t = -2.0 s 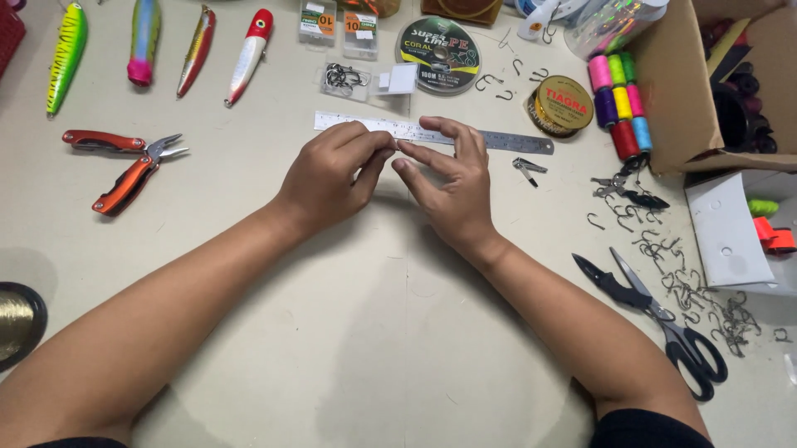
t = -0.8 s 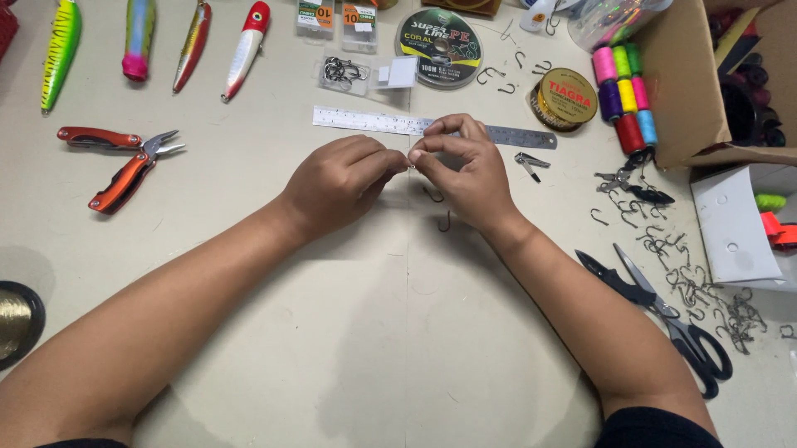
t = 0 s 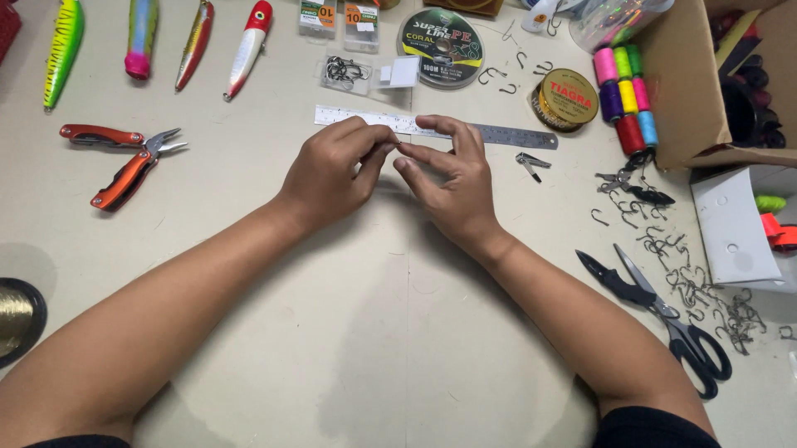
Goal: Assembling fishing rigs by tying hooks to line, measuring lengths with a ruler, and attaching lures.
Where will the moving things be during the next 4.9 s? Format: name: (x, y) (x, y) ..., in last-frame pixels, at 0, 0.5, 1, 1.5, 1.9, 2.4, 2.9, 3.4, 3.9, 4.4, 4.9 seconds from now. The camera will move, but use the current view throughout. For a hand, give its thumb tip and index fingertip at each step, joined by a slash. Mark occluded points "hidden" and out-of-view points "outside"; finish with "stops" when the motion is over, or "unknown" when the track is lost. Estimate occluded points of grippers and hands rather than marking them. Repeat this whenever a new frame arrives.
black fishing hook with thin line: (394, 144) (400, 150) (407, 161) (408, 166) (395, 143) (398, 154) (403, 159) (406, 163) (405, 161) (394, 142) (394, 143)
left hand: (385, 145)/(394, 139) (387, 152)/(396, 147) (394, 159)/(401, 159) (395, 164)/(402, 163) (382, 144)/(392, 142) (388, 152)/(397, 149) (389, 157)/(395, 156) (391, 163)/(398, 161) (394, 160)/(401, 156) (385, 145)/(391, 140) (382, 147)/(389, 140)
right hand: (397, 161)/(399, 148) (401, 163)/(407, 167) (414, 147)/(420, 152) (414, 157)/(408, 157) (418, 152)/(411, 142) (400, 162)/(402, 159) (412, 154)/(418, 161) (414, 147)/(416, 152) (410, 158)/(407, 159) (399, 155)/(402, 147) (396, 159)/(400, 158)

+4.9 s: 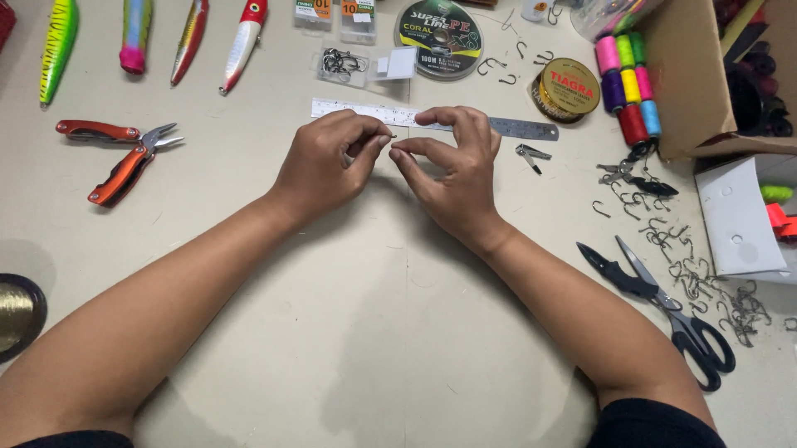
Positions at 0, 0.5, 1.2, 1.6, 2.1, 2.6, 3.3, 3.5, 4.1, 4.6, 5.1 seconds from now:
black fishing hook with thin line: (391, 136) (398, 148) (396, 147) (397, 148) (399, 150) (399, 153) (400, 155) (397, 157) (400, 150) stops
left hand: (379, 140)/(385, 133) (385, 149)/(391, 148) (390, 149)/(391, 144) (391, 148)/(397, 140) (390, 154)/(393, 146) (390, 159)/(392, 156) (392, 150)/(403, 127) (387, 151)/(408, 132) (388, 148)/(402, 136) (394, 157)/(409, 141) (395, 158)/(413, 140)
right hand: (393, 152)/(397, 151) (404, 140)/(403, 144) (404, 145)/(399, 137) (405, 151)/(401, 148) (404, 152)/(402, 149) (404, 152)/(404, 153) (410, 152)/(406, 155) (409, 155)/(405, 157) (417, 150)/(411, 152) stops

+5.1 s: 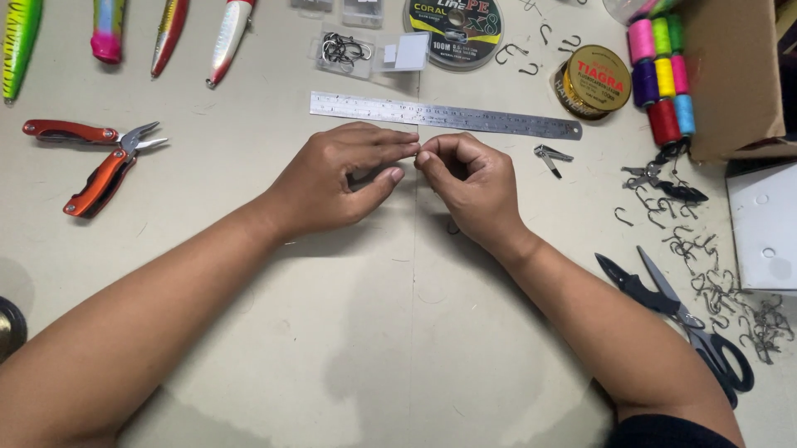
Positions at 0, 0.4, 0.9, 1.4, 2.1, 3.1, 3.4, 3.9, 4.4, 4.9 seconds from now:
black fishing hook with thin line: (412, 153) (412, 155) (403, 157) (407, 153) (446, 81) (437, 64) (438, 67) (472, 71) (429, 167) (401, 167)
left hand: (402, 172)/(422, 150) (402, 170)/(418, 152) (398, 162)/(412, 139) (398, 161)/(409, 142) (457, 108)/(470, 108) (450, 118)/(444, 146) (448, 119)/(442, 145) (432, 114)/(431, 107) (420, 173)/(440, 161) (396, 188)/(403, 141)
right hand: (424, 152)/(421, 156) (426, 153)/(421, 153) (420, 155)/(418, 154) (426, 155)/(421, 155) (463, 96)/(456, 98) (459, 94)/(449, 89) (460, 97)/(451, 88) (487, 87)/(482, 77) (436, 176)/(433, 174) (418, 164)/(414, 165)

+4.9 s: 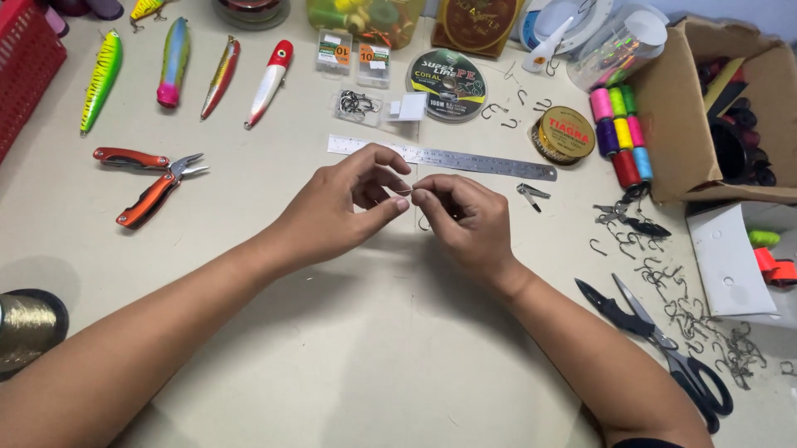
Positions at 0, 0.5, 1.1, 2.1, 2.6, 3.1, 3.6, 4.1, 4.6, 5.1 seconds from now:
black fishing hook with thin line: (406, 190) (407, 198) (406, 194) (399, 197) (398, 206) (396, 208) stops
left hand: (401, 205)/(407, 169) (396, 203)/(398, 201) (396, 196)/(398, 191) (386, 193)/(389, 190) (387, 208)/(390, 202) (387, 210)/(383, 211) (385, 210)/(378, 216) (378, 213)/(376, 220) stops
right hand: (420, 188)/(416, 188) (414, 197)/(411, 197) (419, 197)/(414, 193) (414, 202)/(408, 201) (408, 205)/(402, 207) (413, 205)/(409, 200) (407, 209)/(404, 204) (405, 209)/(399, 209) (408, 212)/(402, 213) (401, 211)/(393, 201)

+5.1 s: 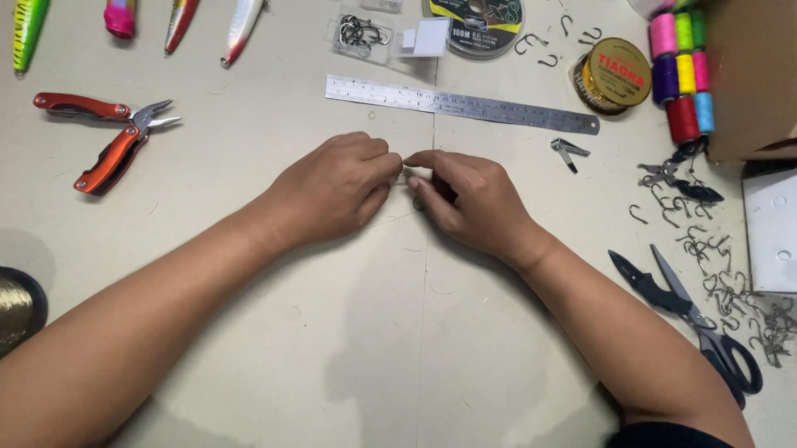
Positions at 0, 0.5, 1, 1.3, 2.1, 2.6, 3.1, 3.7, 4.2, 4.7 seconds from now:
black fishing hook with thin line: (405, 173) (406, 172) (412, 168) (417, 165) (425, 161) (427, 161) (426, 164) (421, 176) (428, 157) (436, 143)
orange-handled multitool pliers: (126, 127) (126, 127) (118, 124) (269, 146) (391, 176) (392, 176) (387, 178) (356, 175) (356, 152) (382, 179)
left hand: (386, 175)/(383, 185) (297, 119)/(286, 84) (118, 137)/(104, 138) (287, 157)/(279, 134) (420, 177)/(404, 150) (423, 171)/(401, 150) (418, 175)/(382, 170) (368, 168)/(342, 172) (362, 182)/(352, 137) (375, 176)/(414, 157)
right hand: (416, 177)/(407, 164) (426, 170)/(426, 171) (435, 167)/(434, 171) (438, 164)/(440, 173) (442, 166)/(450, 177) (445, 167)/(451, 179) (443, 168)/(450, 177) (437, 168)/(432, 171) (446, 154)/(439, 156) (455, 136)/(445, 131)

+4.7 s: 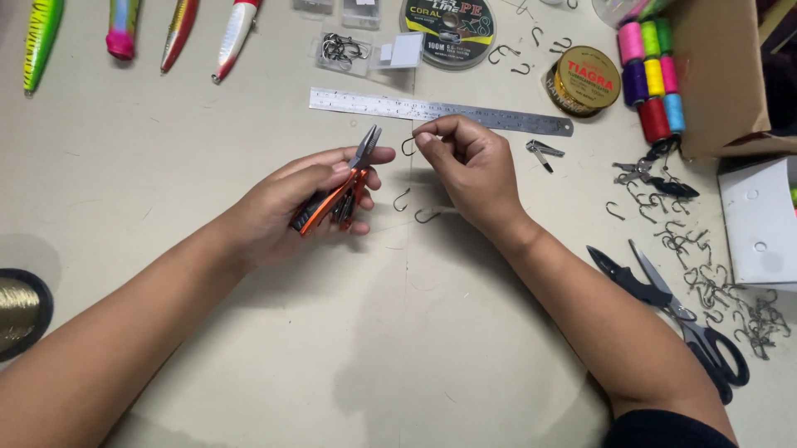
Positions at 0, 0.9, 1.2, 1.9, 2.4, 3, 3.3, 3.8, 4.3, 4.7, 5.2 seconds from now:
black fishing hook with thin line: (408, 144) (408, 155) (401, 156) (398, 160) (385, 165) (379, 162) (380, 173) (391, 170) (392, 172) (397, 168) (405, 143)
orange-handled multitool pliers: (351, 174) (358, 175) (356, 178) (354, 177) (334, 173) (330, 171) (329, 174) (137, 144) (99, 151) stops
left hand: (345, 171)/(387, 157) (361, 186)/(361, 150) (362, 187)/(359, 154) (364, 188)/(354, 158) (350, 183)/(334, 156) (344, 180)/(331, 156) (343, 182)/(333, 153) (153, 166)/(129, 139) (155, 166)/(158, 122) (384, 190)/(394, 154) (389, 149)/(395, 142)
right hand: (425, 137)/(417, 133) (425, 143)/(424, 151) (417, 151)/(414, 154) (413, 151)/(411, 156) (406, 164)/(400, 166) (411, 162)/(403, 165) (404, 170)/(396, 171) (407, 165)/(407, 174) (407, 165)/(407, 174) (417, 163)/(406, 164) (424, 146)/(415, 147)

